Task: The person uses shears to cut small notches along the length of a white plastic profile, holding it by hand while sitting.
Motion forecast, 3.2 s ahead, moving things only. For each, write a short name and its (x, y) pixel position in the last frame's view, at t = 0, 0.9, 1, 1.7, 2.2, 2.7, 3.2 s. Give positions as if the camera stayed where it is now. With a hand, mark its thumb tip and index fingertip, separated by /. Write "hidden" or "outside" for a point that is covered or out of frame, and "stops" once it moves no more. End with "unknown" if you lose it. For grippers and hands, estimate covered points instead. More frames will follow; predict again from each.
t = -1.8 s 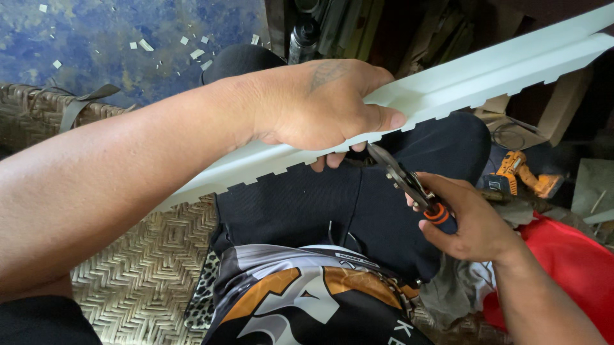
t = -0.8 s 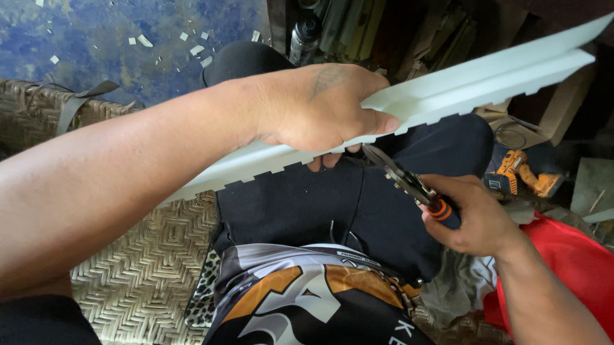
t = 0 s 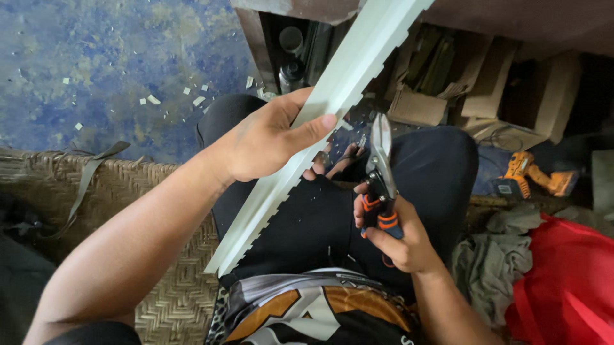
white notched plastic profile: (324, 107) (336, 100) (333, 101) (337, 104) (336, 101) (342, 100) (347, 101)
shears with orange and blue handles: (381, 178) (361, 192) (362, 190) (359, 199) stops
left hand: (336, 119)/(348, 108) (363, 107)/(357, 109) (362, 104)/(357, 106) (362, 111)/(352, 115) (360, 111)/(356, 119) (367, 112)/(359, 111) (377, 111)/(367, 109)
right hand: (368, 233)/(359, 193) (351, 240)/(342, 197) (351, 240)/(343, 197) (353, 249)/(342, 209) stops

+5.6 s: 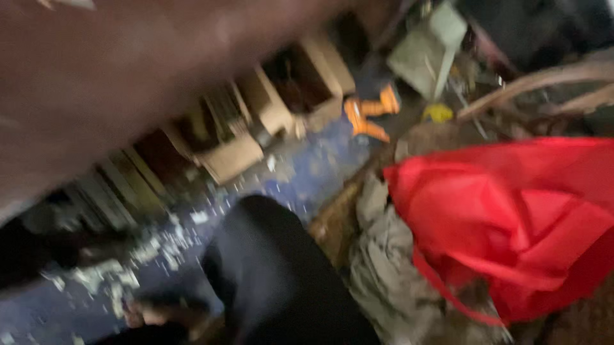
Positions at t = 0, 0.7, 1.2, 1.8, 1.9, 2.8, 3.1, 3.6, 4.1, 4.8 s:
white notched plastic profile: hidden outside (29, 315) (38, 305) (33, 309) (66, 294) (80, 293) (95, 293) (105, 294) (92, 294)
shears with orange and blue handles: hidden (193, 319) (199, 310) (205, 298) (206, 296) (232, 287) (238, 282) (244, 279) (251, 271) (256, 266)
right hand: outside/(183, 334) outside/(178, 340) outside/(183, 331) (225, 339)/(199, 324) (226, 337)/(201, 323) (260, 313)/(225, 295) (268, 307)/(229, 286) (272, 299)/(234, 286) (274, 289)/(243, 271) (277, 303)/(249, 282)

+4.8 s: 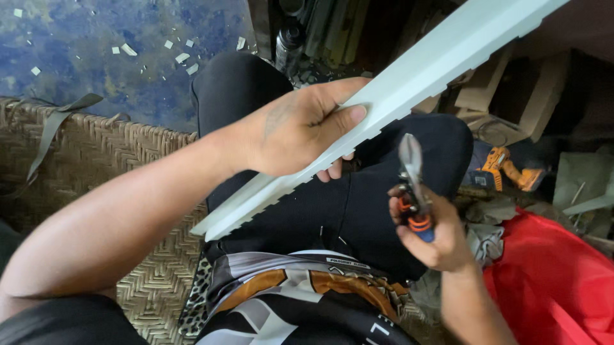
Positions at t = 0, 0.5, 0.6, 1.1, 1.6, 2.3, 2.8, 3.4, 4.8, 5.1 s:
white notched plastic profile: (380, 102) (366, 101) (366, 97) (367, 98) (369, 96) (379, 118) (384, 128) (379, 129) (366, 119) (367, 112)
shears with orange and blue handles: (413, 190) (373, 195) (369, 196) (369, 196) (378, 191) (391, 206) (393, 206) (394, 205) (370, 196) (368, 196)
left hand: (365, 114)/(389, 107) (385, 121)/(382, 95) (388, 115)/(383, 99) (390, 111)/(382, 97) (387, 108)/(380, 106) (394, 131)/(381, 120) (391, 146)/(379, 119) (382, 150)/(364, 136) (367, 142)/(385, 104) (383, 129)/(378, 115)
right hand: (402, 230)/(396, 196) (362, 238)/(356, 200) (359, 238)/(352, 202) (359, 238)/(351, 206) (366, 233)/(360, 206) (395, 237)/(385, 207) (401, 230)/(394, 194) (406, 225)/(396, 192) (357, 236)/(353, 199) (355, 238)/(350, 198)

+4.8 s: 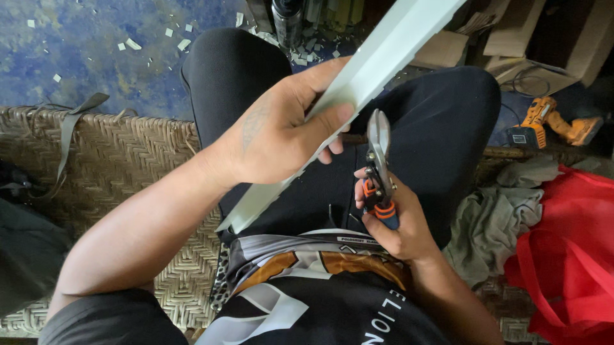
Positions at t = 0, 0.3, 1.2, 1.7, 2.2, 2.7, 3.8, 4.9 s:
white notched plastic profile: (353, 88) (353, 80) (355, 77) (362, 82) (368, 105) (367, 107) (355, 83) (353, 75)
shears with orange and blue handles: (379, 172) (375, 173) (375, 175) (387, 185) (404, 189) (415, 183) (391, 178) (374, 178)
left hand: (355, 116)/(377, 66) (369, 99)/(370, 80) (371, 97)/(378, 70) (372, 100)/(375, 98) (367, 129)/(365, 118) (366, 132)/(367, 115) (355, 107)/(354, 57) (367, 95)/(370, 64)
right hand: (366, 217)/(359, 177) (364, 219)/(355, 177) (362, 215)/(355, 188) (386, 222)/(374, 185) (412, 218)/(395, 177) (425, 208)/(411, 171) (382, 224)/(371, 179) (366, 220)/(353, 182)

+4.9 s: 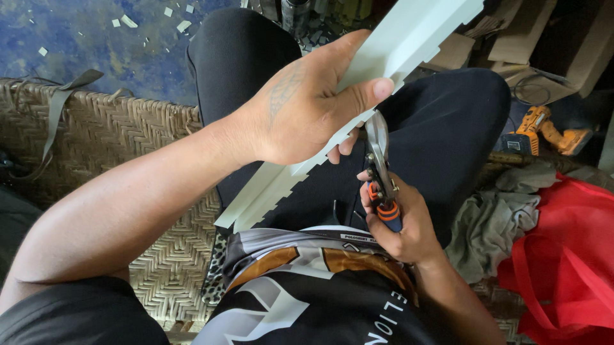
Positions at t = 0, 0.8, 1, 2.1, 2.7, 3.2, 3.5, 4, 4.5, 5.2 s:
white notched plastic profile: (376, 63) (380, 65) (386, 73) (389, 96) (389, 109) (391, 85) (373, 60) (371, 54) (376, 51) (374, 48)
shears with orange and blue handles: (381, 174) (396, 174) (397, 183) (420, 180) (430, 183) (439, 182) (421, 175) (390, 164) (384, 170) (386, 163)
left hand: (393, 83)/(391, 55) (394, 82)/(391, 71) (395, 90)/(387, 80) (388, 120)/(379, 89) (339, 132)/(369, 131) (315, 134)/(380, 103) (338, 98)/(372, 45) (370, 94)/(385, 34) (376, 92)/(386, 37) (378, 80)/(388, 25)
right hand: (371, 217)/(360, 178) (385, 215)/(374, 182) (399, 219)/(387, 189) (434, 207)/(421, 163) (438, 212)/(423, 173) (417, 219)/(412, 186) (402, 217)/(398, 179) (383, 209)/(372, 170) (379, 213)/(366, 174) (380, 201)/(371, 175)

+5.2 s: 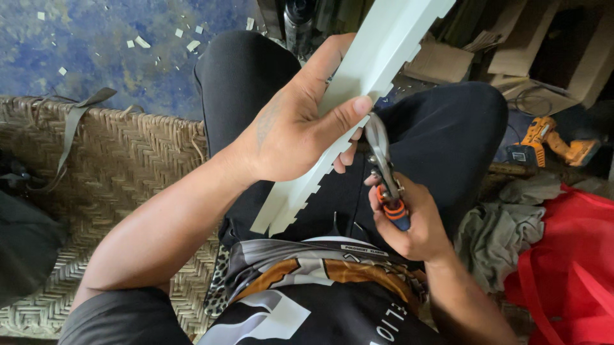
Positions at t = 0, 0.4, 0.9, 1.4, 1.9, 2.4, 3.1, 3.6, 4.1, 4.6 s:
white notched plastic profile: (368, 71) (382, 79) (382, 103) (379, 113) (379, 106) (379, 38) (399, 49) (412, 64) (409, 61) (422, 62)
shears with orange and blue handles: (386, 175) (400, 188) (417, 186) (418, 185) (441, 182) (410, 189) (408, 191) (397, 183) (398, 181) (408, 190)
left hand: (372, 101)/(382, 50) (374, 110)/(390, 58) (359, 138)/(382, 85) (352, 144)/(381, 96) (312, 143)/(378, 106) (334, 95)/(362, 41) (370, 106)/(379, 104) (392, 113)/(392, 113) (391, 109)/(390, 108) (392, 108)/(392, 107)
right hand: (380, 213)/(371, 187) (402, 221)/(391, 189) (429, 210)/(412, 171) (433, 207)/(411, 167) (448, 216)/(433, 177) (406, 229)/(394, 197) (396, 232)/(388, 190) (383, 226)/(376, 186) (384, 220)/(378, 185) (402, 227)/(390, 188)

